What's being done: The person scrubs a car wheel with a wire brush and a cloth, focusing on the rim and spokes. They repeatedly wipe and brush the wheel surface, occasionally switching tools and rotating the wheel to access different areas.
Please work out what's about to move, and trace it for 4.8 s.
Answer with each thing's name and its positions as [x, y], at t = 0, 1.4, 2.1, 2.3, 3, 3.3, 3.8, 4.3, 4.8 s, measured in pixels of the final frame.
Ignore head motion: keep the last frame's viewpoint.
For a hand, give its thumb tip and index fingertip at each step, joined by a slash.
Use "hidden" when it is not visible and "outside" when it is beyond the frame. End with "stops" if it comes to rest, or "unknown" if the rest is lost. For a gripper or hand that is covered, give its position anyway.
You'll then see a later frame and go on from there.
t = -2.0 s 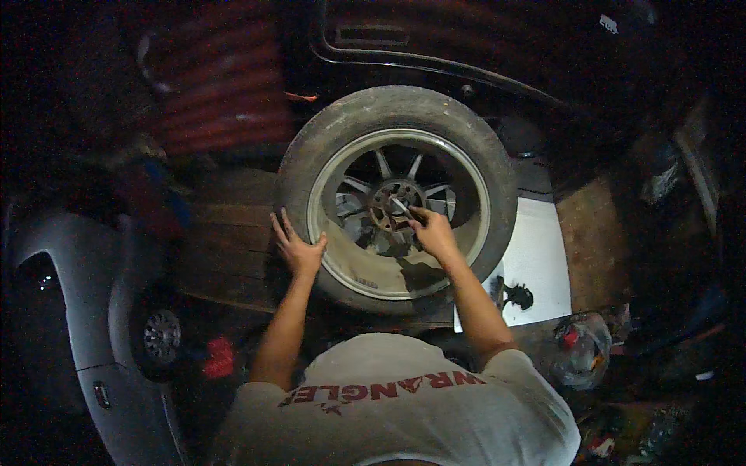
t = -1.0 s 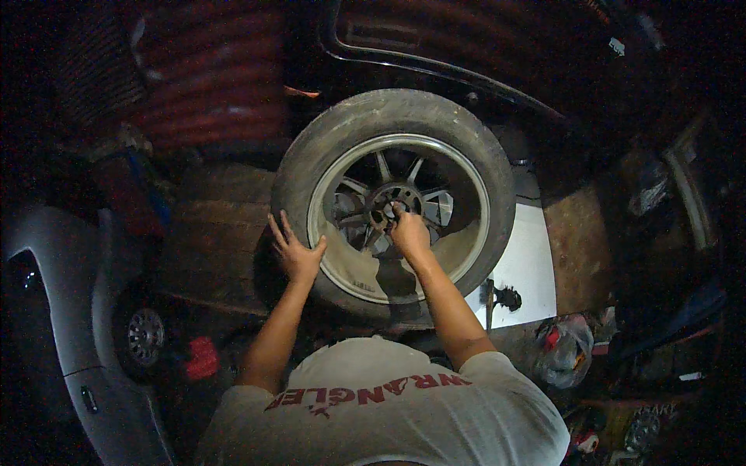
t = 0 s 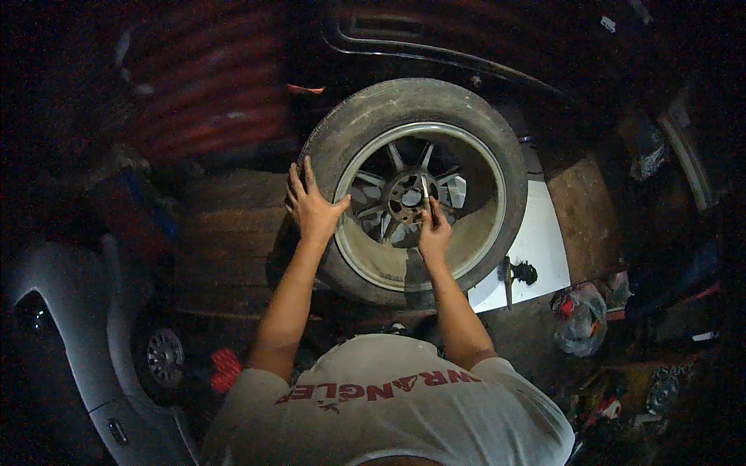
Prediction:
small wire brush: [427, 198] [422, 201] [421, 197] [419, 206] [414, 204] [415, 200] [416, 207] [409, 211] [402, 221]
left hand: [347, 199]/[303, 157] [343, 195]/[304, 154] [345, 198]/[304, 155] [347, 217]/[301, 179] [345, 222]/[297, 190] [347, 221]/[300, 188] [347, 223]/[300, 190] [346, 223]/[299, 192] [342, 222]/[294, 193]
right hand: [422, 210]/[428, 199] [416, 205]/[423, 196] [420, 203]/[426, 193] [419, 219]/[423, 206] [415, 218]/[417, 201] [415, 209]/[416, 196] [415, 220]/[417, 203] [413, 230]/[413, 211] [408, 235]/[409, 223]

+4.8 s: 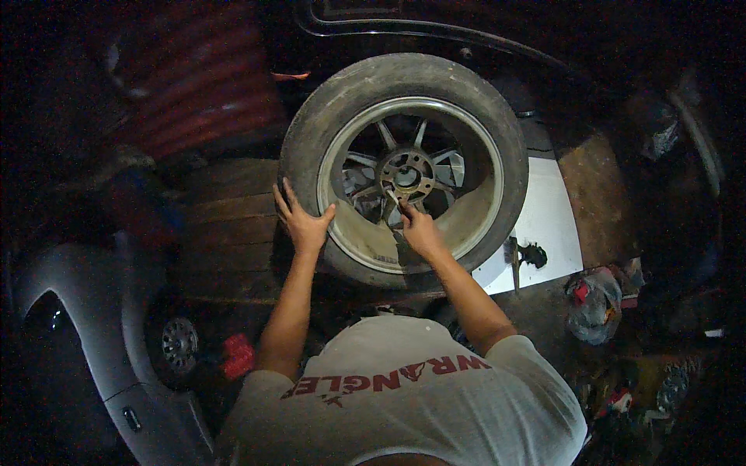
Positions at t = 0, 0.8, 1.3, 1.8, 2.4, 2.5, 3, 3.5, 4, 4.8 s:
small wire brush: [397, 203] [398, 212] [399, 208] [404, 213] [395, 198] [395, 198] [393, 195] [394, 200] [442, 154] [449, 148]
left hand: [334, 205]/[284, 179] [328, 206]/[277, 183] [327, 208]/[276, 185] [328, 207]/[277, 185] [330, 209]/[279, 186] [329, 208]/[279, 185] [334, 204]/[284, 182] [353, 221]/[325, 196] [355, 168]/[354, 173] [359, 150]/[368, 156]
right hand: [404, 217]/[405, 205] [404, 219]/[402, 209] [406, 218]/[402, 206] [406, 223]/[405, 208] [400, 215]/[399, 200] [400, 216]/[398, 202] [400, 214]/[399, 198] [401, 214]/[402, 201] [431, 166]/[438, 166] [431, 146]/[439, 148]

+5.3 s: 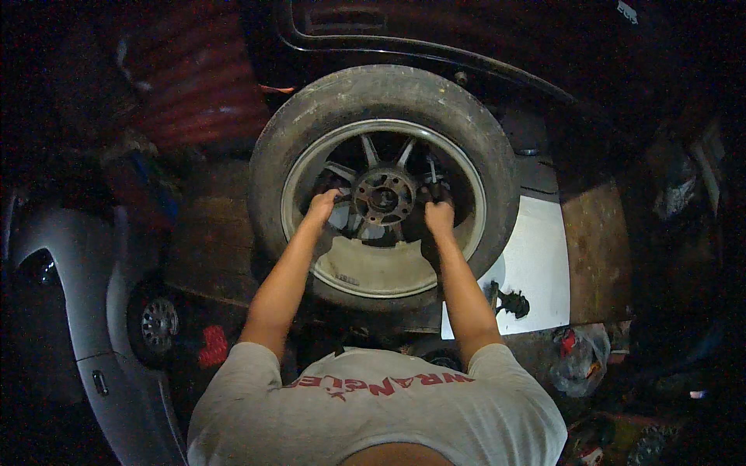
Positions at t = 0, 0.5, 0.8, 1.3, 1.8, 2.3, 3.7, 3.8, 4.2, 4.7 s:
small wire brush: [434, 178] [427, 183] [399, 179] [396, 200] [402, 219] [395, 231] [407, 225] [401, 230] [404, 228] [401, 221]
left hand: [335, 192]/[335, 195] [305, 221]/[291, 197] [300, 212]/[259, 181] [300, 219]/[248, 195] stops
right hand: [419, 194]/[431, 193] [421, 190]/[430, 180] [402, 181]/[408, 175] [400, 215]/[403, 203] [401, 231]/[403, 214] [398, 243]/[400, 231] [411, 233]/[413, 221] [403, 242]/[406, 229] [404, 234]/[412, 225] [408, 233]/[415, 227]

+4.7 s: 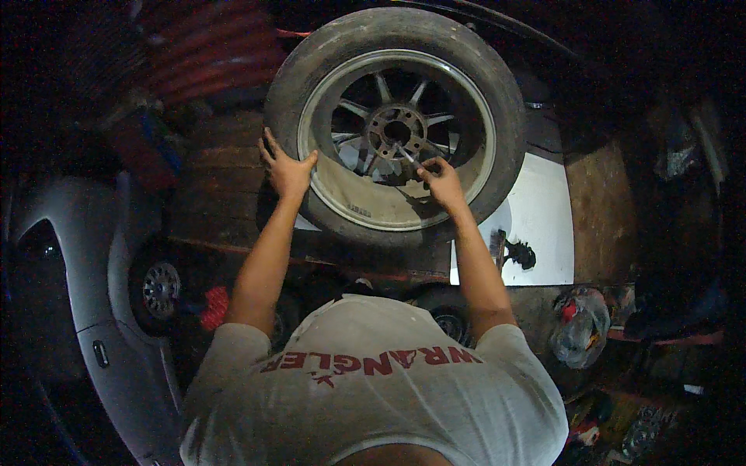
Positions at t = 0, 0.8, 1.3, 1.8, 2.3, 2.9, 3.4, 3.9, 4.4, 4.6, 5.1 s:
small wire brush: [411, 160] [377, 186] [377, 207] [373, 208] [355, 228] [359, 200] [357, 204] [387, 223] [439, 218] [466, 208] [474, 195]
right hand: [418, 171]/[424, 167] [369, 196]/[376, 185] [382, 210]/[384, 201] [378, 213]/[380, 201] [362, 231]/[366, 222] [367, 209]/[375, 205] [359, 218]/[372, 211] [390, 234]/[405, 226] [439, 231]/[452, 220] [461, 216]/[471, 209] [477, 209]/[484, 201]

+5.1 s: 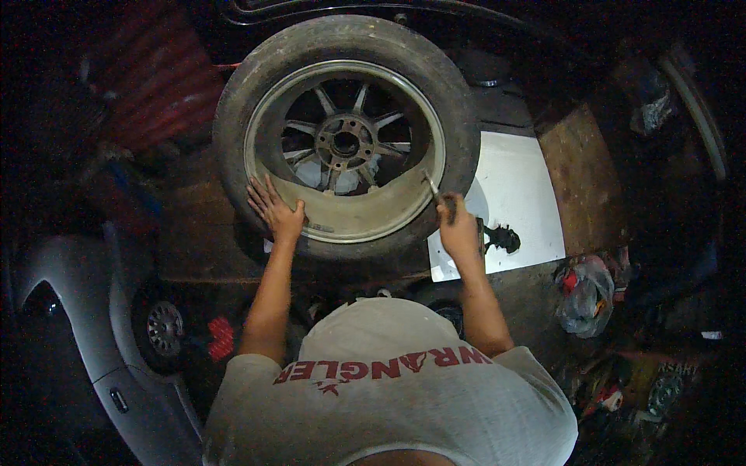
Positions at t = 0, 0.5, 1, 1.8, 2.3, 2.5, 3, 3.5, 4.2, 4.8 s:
small wire brush: [436, 192] [440, 190] [440, 189] [354, 227] [348, 220] [334, 209] [327, 209] [333, 205] [352, 218] [337, 202]
left hand: [300, 199]/[265, 174] [299, 200]/[269, 173] [304, 208]/[279, 176] [281, 194]/[227, 179] [282, 194]/[226, 179] unknown
right hand: [441, 207]/[448, 197] [445, 208]/[451, 198] [442, 207]/[454, 195] [360, 228]/[367, 221] [350, 226]/[357, 211] [338, 214]/[344, 201] [332, 217]/[340, 205] [334, 212]/[339, 203] [353, 218]/[355, 208] [343, 210]/[347, 200]

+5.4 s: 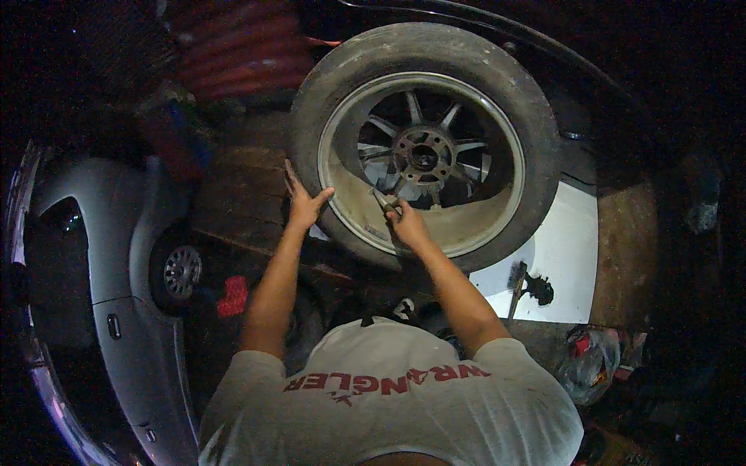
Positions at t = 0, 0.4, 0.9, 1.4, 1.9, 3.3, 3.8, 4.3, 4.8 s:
small wire brush: [385, 204] [380, 201] [370, 189] [372, 179] [367, 182] [377, 209] [415, 233] [394, 220] [385, 212]
left hand: [333, 191]/[285, 163] [338, 193]/[290, 165] [331, 176]/[292, 144] [335, 176]/[293, 142] [334, 176]/[293, 143] [335, 182]/[293, 149] [335, 178]/[294, 146] stops
right hand: [390, 217]/[396, 205] [386, 212]/[393, 203] [375, 202]/[383, 192] [376, 198]/[383, 190] [370, 200]/[378, 193] [383, 223]/[394, 216] [414, 234]/[425, 228] [393, 221]/[401, 217] [385, 216]/[393, 209]

